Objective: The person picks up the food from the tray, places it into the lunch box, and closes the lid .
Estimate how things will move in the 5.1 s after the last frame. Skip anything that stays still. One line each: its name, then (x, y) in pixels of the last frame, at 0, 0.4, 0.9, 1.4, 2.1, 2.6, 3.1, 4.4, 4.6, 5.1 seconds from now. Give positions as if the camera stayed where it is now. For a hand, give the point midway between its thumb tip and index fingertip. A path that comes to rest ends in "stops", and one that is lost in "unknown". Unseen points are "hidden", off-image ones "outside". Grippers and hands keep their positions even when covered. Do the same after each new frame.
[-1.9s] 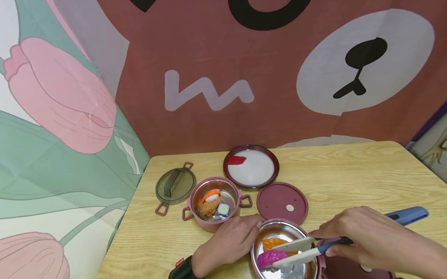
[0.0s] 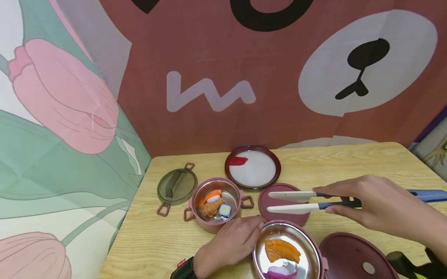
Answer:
blue tongs with white tips: (339, 201) (326, 188) (314, 178) (307, 168) (291, 160) (284, 159) (279, 159) (278, 162) (281, 164) (286, 165)
right hand: (324, 204) (312, 191) (301, 181) (295, 171) (285, 163) (279, 162) (274, 161) (272, 164) (274, 165) (277, 166)

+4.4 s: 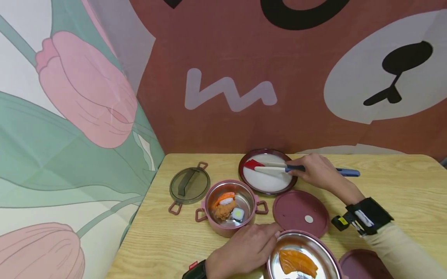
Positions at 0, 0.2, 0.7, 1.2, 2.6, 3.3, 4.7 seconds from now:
blue tongs with white tips: (297, 168) (300, 170) (305, 172) (313, 176) (341, 195) (361, 209) (376, 268)
red toy sushi: (254, 165) (255, 166) (258, 167) (261, 171) (272, 187) (277, 202) (295, 271)
right hand: (290, 170) (292, 171) (296, 172) (303, 177) (326, 195) (345, 210) (366, 277)

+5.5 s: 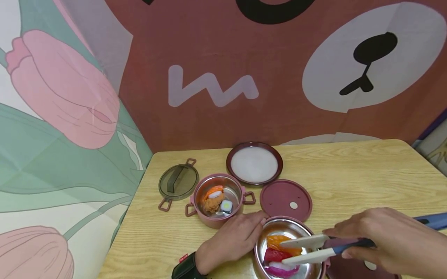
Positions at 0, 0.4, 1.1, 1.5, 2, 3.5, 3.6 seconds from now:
blue tongs with white tips: (350, 244) (356, 231) (344, 199) (331, 186) (314, 173) (284, 158) (282, 158)
right hand: (338, 252) (342, 232) (328, 199) (315, 186) (301, 173) (276, 158) (275, 158)

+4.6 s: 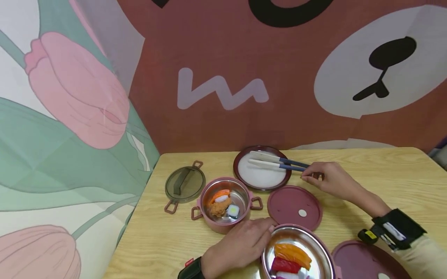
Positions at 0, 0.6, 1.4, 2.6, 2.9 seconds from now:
small pink round lid: (295, 208) (297, 209) (302, 202) (241, 197) (241, 196)
left hand: (277, 234) (277, 233) (276, 235) (220, 197) (219, 196)
right hand: (306, 180) (308, 193) (312, 183) (252, 177) (249, 176)

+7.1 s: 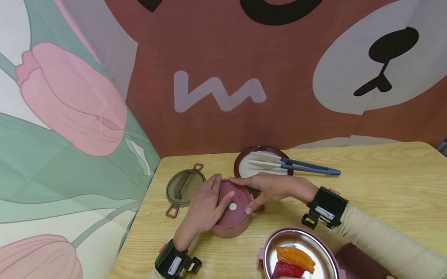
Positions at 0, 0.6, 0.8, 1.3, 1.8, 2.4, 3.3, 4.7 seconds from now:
red toy sushi: (288, 270) (288, 270) (288, 270) (288, 270) (288, 270) (288, 270) (290, 261) hidden
large pink round lid: (360, 263) (360, 263) (360, 263) (360, 263) (360, 263) (384, 278) (357, 228) (297, 231)
large pink lunch box with steel interior: (302, 260) (302, 260) (302, 260) (302, 260) (302, 260) (302, 260) (302, 257) (296, 242)
left hand: (228, 184) (228, 185) (227, 184) (227, 184) (252, 205) (265, 266) (266, 250) (264, 225)
right hand: (239, 195) (268, 193) (294, 199) (345, 234) (355, 249) (348, 238) (347, 187) (290, 192)

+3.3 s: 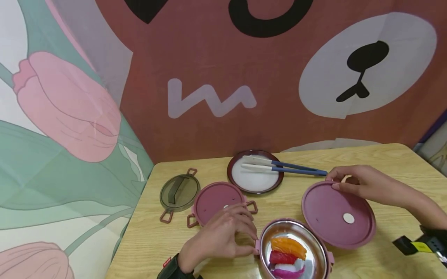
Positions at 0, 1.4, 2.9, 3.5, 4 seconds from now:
large pink round lid: (338, 215) (287, 221) (286, 222) (286, 226) (286, 228)
large pink lunch box with steel interior: (294, 253) (288, 239) (287, 242) stops
left hand: (260, 248) (258, 224) (267, 228) stops
right hand: (332, 185) (281, 191) (283, 193) (280, 197) (276, 200)

